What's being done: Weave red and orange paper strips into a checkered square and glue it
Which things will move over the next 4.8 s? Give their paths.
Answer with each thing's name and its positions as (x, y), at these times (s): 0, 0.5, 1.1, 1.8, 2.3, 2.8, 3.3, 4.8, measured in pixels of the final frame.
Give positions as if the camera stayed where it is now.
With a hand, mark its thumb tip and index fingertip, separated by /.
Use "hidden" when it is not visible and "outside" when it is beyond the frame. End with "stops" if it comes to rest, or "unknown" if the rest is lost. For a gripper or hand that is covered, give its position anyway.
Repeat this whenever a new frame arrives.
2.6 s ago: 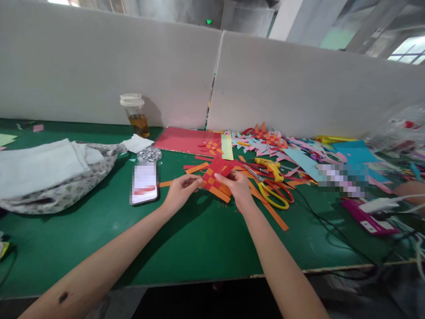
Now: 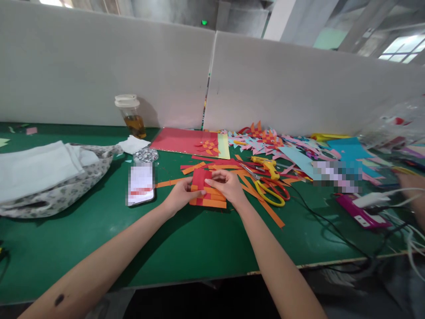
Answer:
left hand: (208, 192)/(207, 180) (208, 193)/(208, 183) (206, 189)/(205, 182) (201, 182)/(200, 180) (209, 191)/(209, 182) (205, 188)/(204, 183) (204, 185)/(199, 183) (205, 188)/(204, 181)

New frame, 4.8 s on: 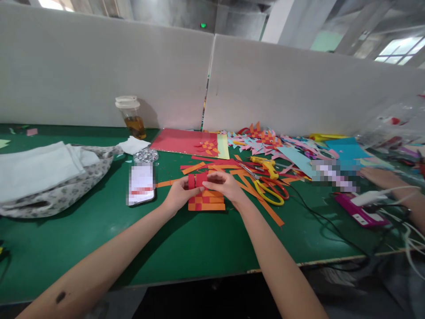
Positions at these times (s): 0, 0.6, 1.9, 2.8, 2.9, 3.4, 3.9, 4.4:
red and orange woven paper square: (203, 194) (200, 190) (198, 187) (196, 183) (195, 182) (203, 179) (208, 191) (207, 192)
left hand: (204, 187)/(203, 180) (201, 182)/(198, 175) (202, 187)/(193, 173) (201, 183)/(191, 170) (200, 181)/(193, 169) (198, 178)/(195, 172) (202, 184)/(200, 181) (203, 186)/(199, 182)
right hand: (204, 184)/(206, 179) (205, 190)/(205, 180) (206, 187)/(205, 175) (205, 188)/(207, 173) (207, 184)/(210, 170) (209, 181)/(213, 168) (207, 181)/(210, 169) (206, 185)/(208, 171)

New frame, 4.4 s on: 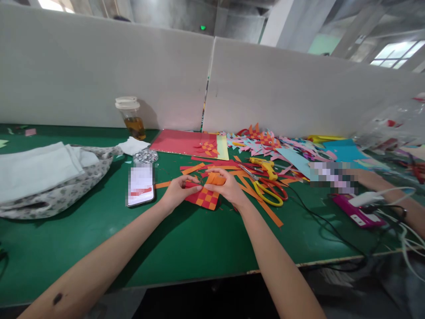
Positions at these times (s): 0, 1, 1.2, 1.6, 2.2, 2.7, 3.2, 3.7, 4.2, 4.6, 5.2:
red and orange woven paper square: (207, 193) (209, 193) (211, 196) (213, 196) (210, 195) (205, 191) (200, 193) (200, 190) (200, 190) (197, 186) (197, 185)
right hand: (206, 186)/(207, 172) (207, 182)/(209, 165) (205, 183)/(208, 166) (206, 182)/(209, 165) (207, 180)/(212, 163) (205, 181)/(211, 165) (203, 189)/(207, 166) (205, 186)/(206, 168) (205, 184)/(208, 167) (205, 185)/(209, 167) (206, 181)/(211, 164)

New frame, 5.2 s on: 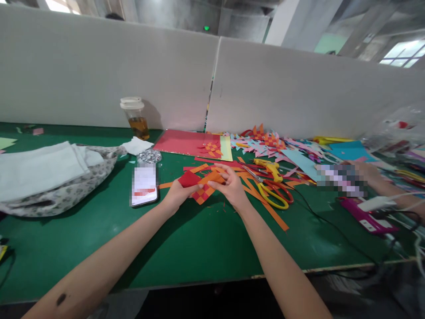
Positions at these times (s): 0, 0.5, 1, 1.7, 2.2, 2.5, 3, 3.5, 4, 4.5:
red and orange woven paper square: (201, 186) (204, 183) (201, 198) (202, 195) (202, 194) (202, 195) (206, 191) (207, 195) (209, 196) (210, 197)
left hand: (204, 185)/(200, 182) (204, 181)/(200, 177) (204, 193)/(201, 190) (205, 188)/(200, 190) (205, 189)/(199, 188) (205, 188)/(200, 189) (204, 186)/(200, 184) (206, 191)/(202, 189) (207, 193)/(202, 189) (207, 195)/(204, 194)
right hand: (211, 183)/(215, 165) (211, 179)/(217, 168) (207, 191)/(207, 174) (208, 187)/(210, 172) (209, 184)/(211, 172) (208, 187)/(210, 172) (210, 185)/(213, 172) (211, 185)/(213, 172) (208, 188)/(211, 170) (209, 189)/(212, 170)

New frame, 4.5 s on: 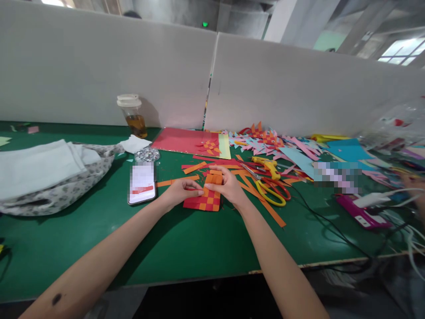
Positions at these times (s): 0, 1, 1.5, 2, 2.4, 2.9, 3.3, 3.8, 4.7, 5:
red and orange woven paper square: (208, 195) (207, 195) (205, 192) (202, 194) (202, 192) (202, 192) (201, 192) (202, 194) (200, 176) (203, 177)
left hand: (205, 192)/(201, 191) (205, 194)/(203, 193) (204, 188)/(200, 189) (204, 188)/(202, 189) (205, 186)/(199, 191) (205, 186)/(199, 192) (204, 186)/(200, 192) (205, 187)/(200, 192) (197, 173)/(196, 175) (202, 179)/(199, 177)
right hand: (206, 187)/(210, 168) (207, 185)/(210, 168) (208, 182)/(212, 170) (206, 185)/(208, 170) (207, 181)/(210, 169) (206, 183)/(209, 169) (206, 183)/(209, 170) (205, 184)/(208, 170) (209, 176)/(212, 169) (212, 173)/(214, 169)

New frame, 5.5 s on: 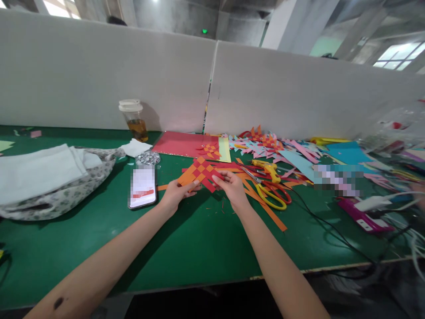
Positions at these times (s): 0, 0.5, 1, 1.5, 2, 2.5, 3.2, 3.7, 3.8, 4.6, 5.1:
red and orange woven paper square: (201, 174) (205, 196) (208, 205) (211, 206) (210, 203) (210, 201) (206, 196) (208, 201) (208, 200) (208, 197) (205, 191)
left hand: (201, 181)/(198, 179) (201, 181)/(201, 177) (204, 189)/(202, 192) (208, 196)/(205, 199) (207, 193)/(204, 196) (208, 194)/(206, 195) (204, 190)/(204, 190) (207, 195)/(207, 188) stops
right hand: (213, 176)/(216, 173) (212, 182)/(212, 180) (209, 183)/(210, 183) (208, 186)/(210, 185) (208, 188)/(209, 177) (215, 172)/(210, 175) (214, 186)/(215, 175) (210, 187)/(210, 175) (209, 187)/(210, 176) (208, 186)/(212, 176) (207, 189)/(210, 179)

